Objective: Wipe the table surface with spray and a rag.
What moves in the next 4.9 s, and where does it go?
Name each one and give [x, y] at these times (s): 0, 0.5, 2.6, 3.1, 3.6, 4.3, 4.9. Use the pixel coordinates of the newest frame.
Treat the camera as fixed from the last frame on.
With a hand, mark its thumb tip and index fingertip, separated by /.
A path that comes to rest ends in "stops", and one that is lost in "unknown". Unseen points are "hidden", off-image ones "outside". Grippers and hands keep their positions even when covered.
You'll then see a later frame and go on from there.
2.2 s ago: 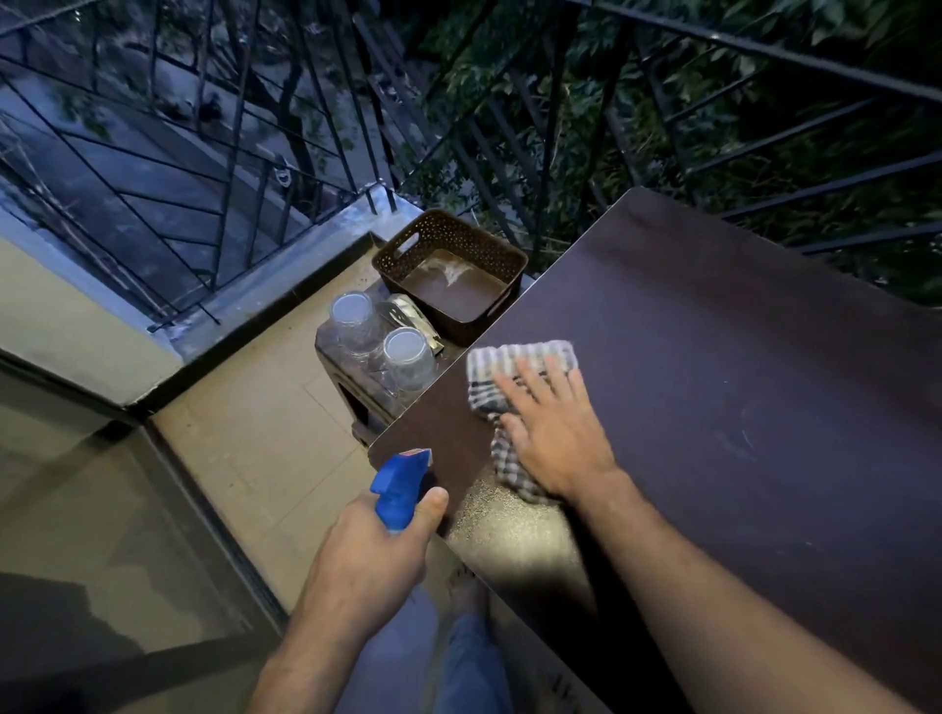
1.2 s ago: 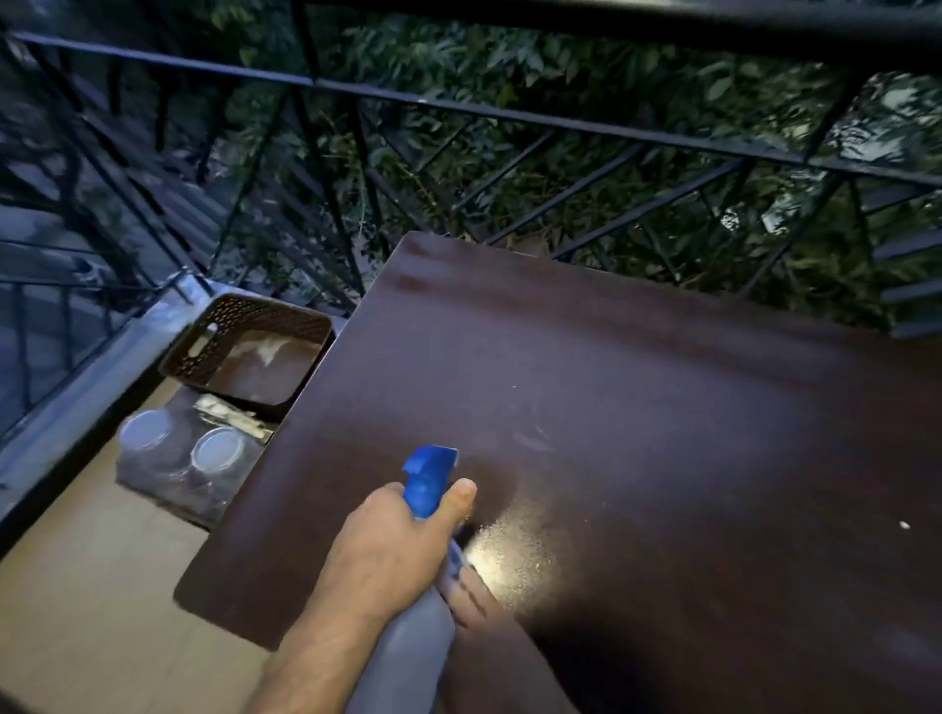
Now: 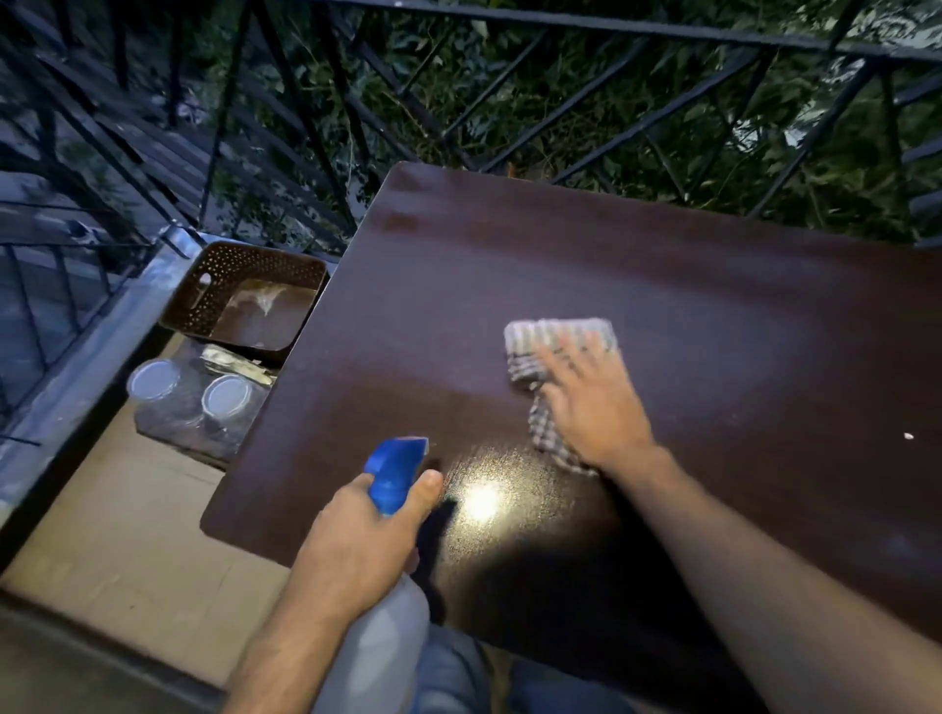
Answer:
spray bottle with blue trigger head: [389, 493] [367, 505] [670, 574] [698, 583] [745, 598] [901, 624] outside
checkered rag: [556, 386] [452, 556] hidden [703, 626] [762, 642] [787, 685] outside
left hand: [426, 464]/[400, 519] [408, 476]/[370, 540] [739, 630]/[638, 596] [772, 638]/[675, 602] [822, 664]/[705, 626] outside/[900, 652] outside
right hand: [549, 384]/[545, 344] [455, 590]/[422, 531] unknown

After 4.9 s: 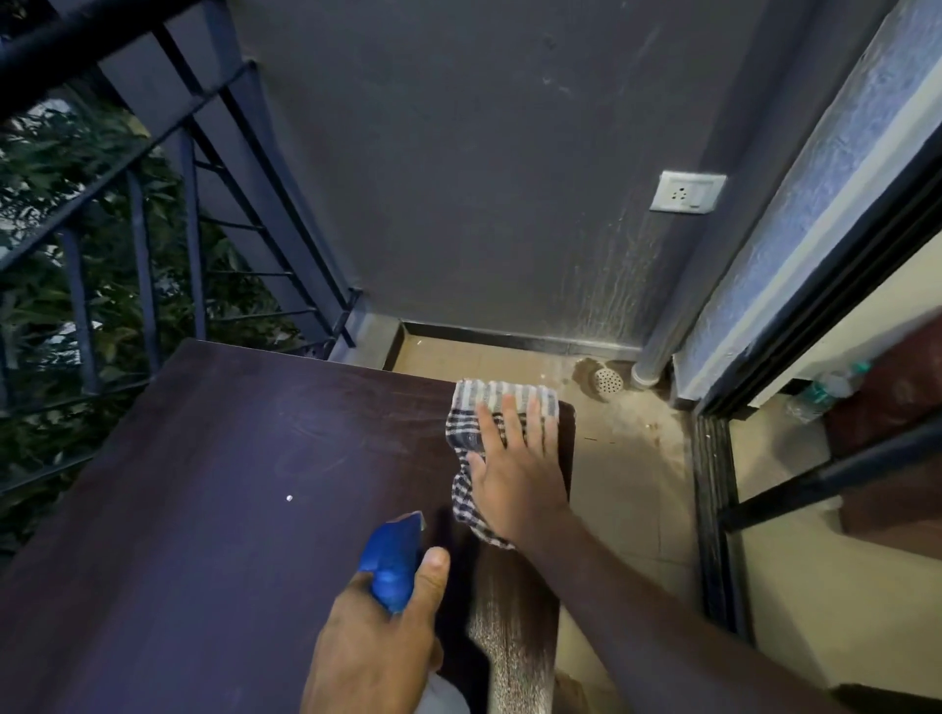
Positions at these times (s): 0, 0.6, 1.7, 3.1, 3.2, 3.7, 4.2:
spray bottle with blue trigger head: [391, 584] [351, 523] [237, 663] [242, 629] [237, 631] [244, 606] [281, 686]
checkered rag: [493, 449] [508, 475] [395, 460] [389, 547] [353, 504] [306, 484] [395, 665]
left hand: [425, 539]/[423, 591] [372, 480]/[384, 555] [249, 602]/[285, 675] [251, 569]/[286, 642] [247, 570]/[280, 643] [252, 553]/[277, 618] [305, 621]/[310, 707]
right hand: [471, 455]/[487, 401] [484, 489]/[491, 431] [387, 469]/[375, 433] [404, 560]/[356, 559] [357, 505]/[324, 498] [315, 484]/[273, 476] [402, 710]/[363, 709]

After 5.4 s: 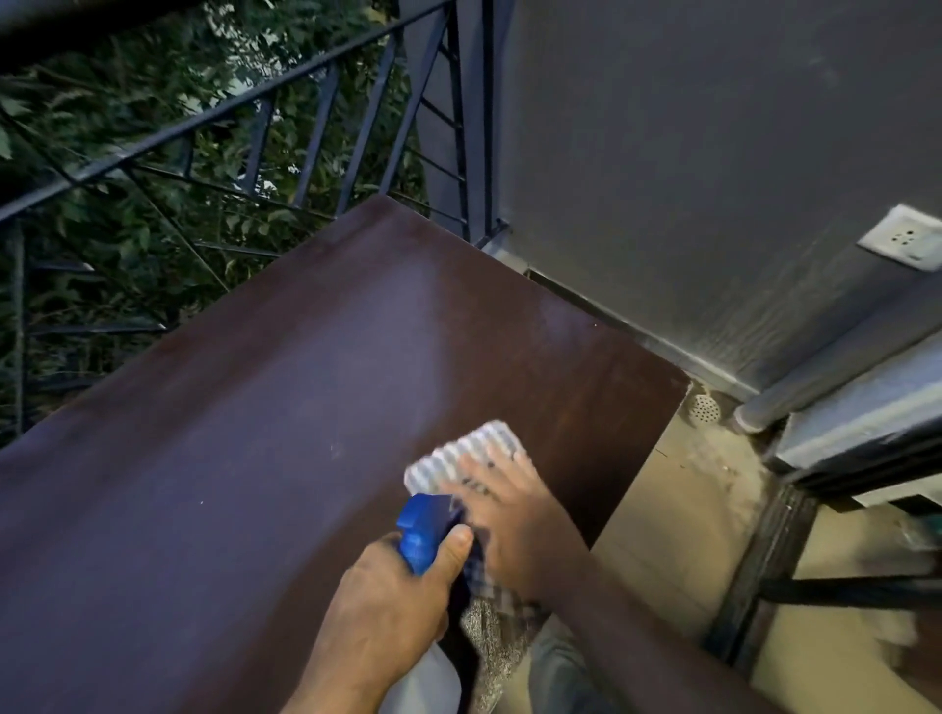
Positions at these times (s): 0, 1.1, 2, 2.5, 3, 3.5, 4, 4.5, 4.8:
spray bottle with blue trigger head: [419, 551] [487, 447] [429, 410] [368, 361] [302, 440] [158, 639] outside outside outside
checkered rag: [471, 493] [572, 362] [587, 336] [492, 382] [390, 360] [281, 440] [248, 686] [101, 630] outside
left hand: [459, 518]/[432, 582] [520, 420]/[495, 477] [456, 380]/[440, 435] [390, 332]/[390, 390] [321, 404]/[330, 458] [185, 579]/[208, 647] outside outside outside
right hand: [465, 524]/[442, 474] [568, 353]/[570, 313] [573, 330]/[592, 299] [483, 388]/[475, 359] [383, 371]/[366, 339] [277, 442]/[238, 414] outside [70, 654]/[51, 613] outside

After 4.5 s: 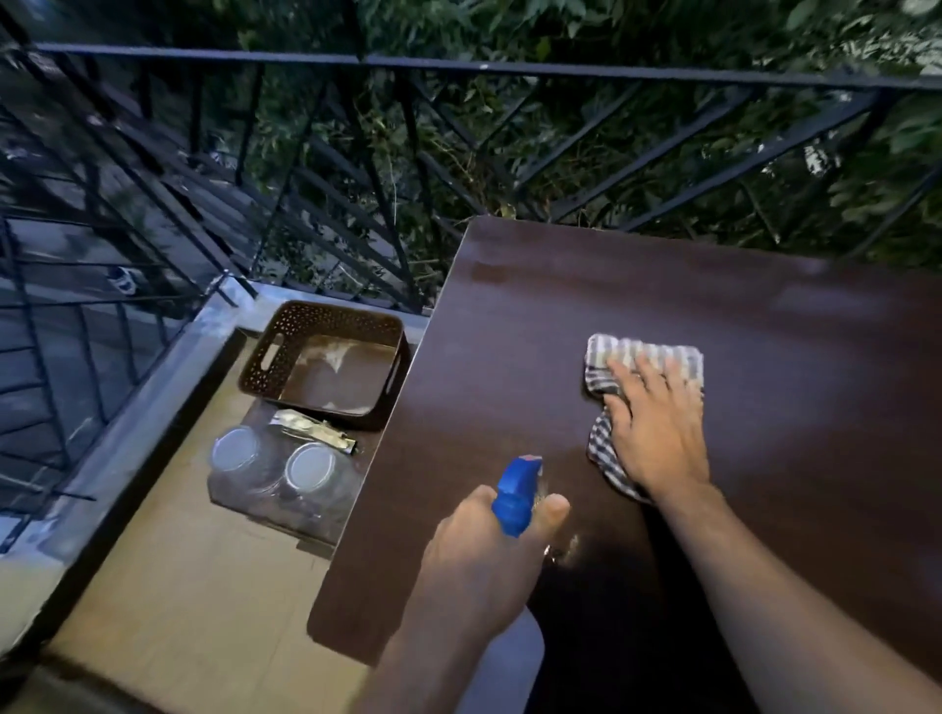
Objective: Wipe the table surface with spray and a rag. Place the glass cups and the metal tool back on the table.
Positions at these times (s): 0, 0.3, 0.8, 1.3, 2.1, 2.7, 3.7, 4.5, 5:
spray bottle with blue trigger head: [514, 512] [487, 483] [472, 464] [383, 397] [249, 315] [287, 343] [281, 355] stops
checkered rag: [633, 405] [606, 498] [558, 404] [477, 441] [343, 344] [357, 369] stops
left hand: [558, 499]/[514, 541] [526, 467]/[493, 508] [513, 437]/[485, 490] [405, 362]/[398, 413] [248, 270]/[249, 286] [299, 323]/[288, 312] [238, 381]/[225, 350] [255, 470]/[223, 427] [269, 465]/[239, 432]
right hand: [613, 398]/[617, 363] [596, 502]/[584, 460] [541, 405]/[538, 366] [467, 438]/[453, 417] [360, 319]/[353, 312] [358, 355]/[355, 332] [318, 348]/[340, 346] [260, 456]/[336, 443] [275, 476]/[338, 443]

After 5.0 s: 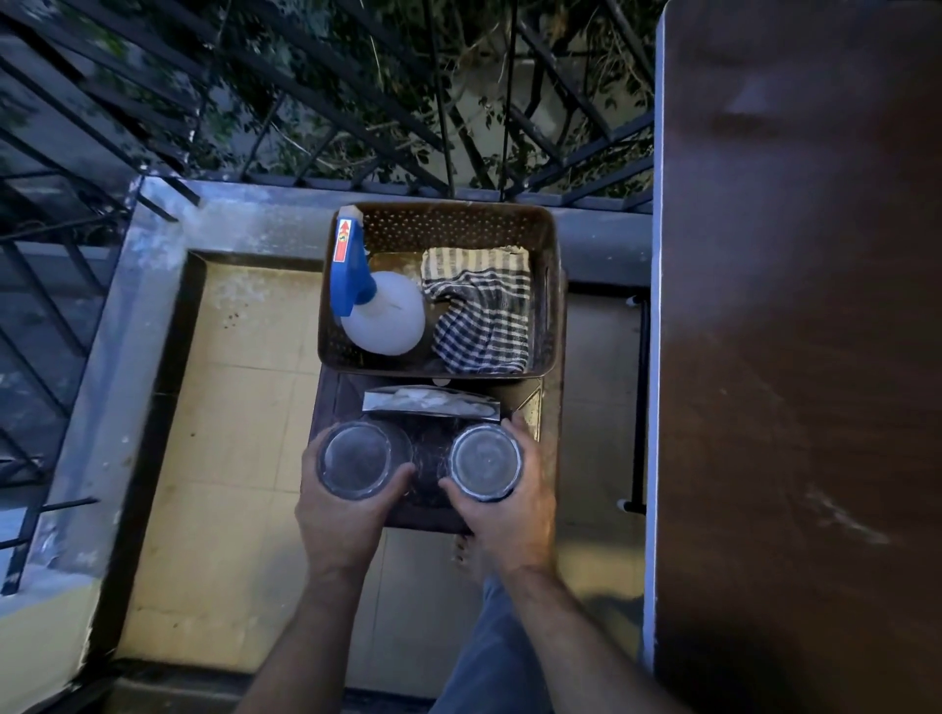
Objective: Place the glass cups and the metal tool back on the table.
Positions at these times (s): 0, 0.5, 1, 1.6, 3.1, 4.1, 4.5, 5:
clear glass cup: [362, 459] [343, 472] [635, 327] outside outside stops
clear glass cup: [484, 461] [536, 419] outside outside outside stops
left hand: [413, 467]/[341, 426] [422, 489]/[327, 448] [844, 356]/[680, 292] outside outside [358, 381]/[273, 315] [338, 428]/[284, 376] [394, 434]/[376, 388]
right hand: [439, 484]/[502, 416] [481, 463]/[562, 370] outside outside outside [631, 264]/[576, 284] [547, 410]/[530, 422] [458, 432]/[472, 386]

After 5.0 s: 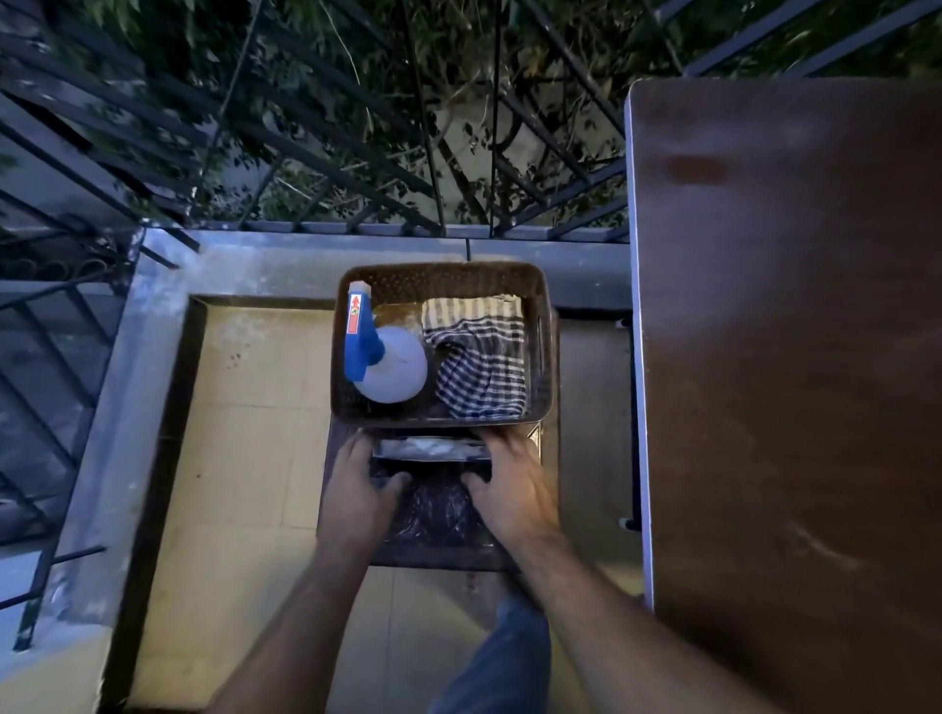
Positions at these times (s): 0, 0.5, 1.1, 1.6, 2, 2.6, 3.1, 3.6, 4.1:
flat shiny metal tool: [430, 448] [430, 482] [736, 416] outside outside outside outside stops
left hand: [404, 479]/[385, 435] [392, 489]/[401, 461] [629, 403]/[716, 347] outside outside outside outside outside outside
right hand: [465, 474]/[475, 429] [479, 511]/[465, 463] [790, 478]/[767, 378] outside outside outside outside outside outside

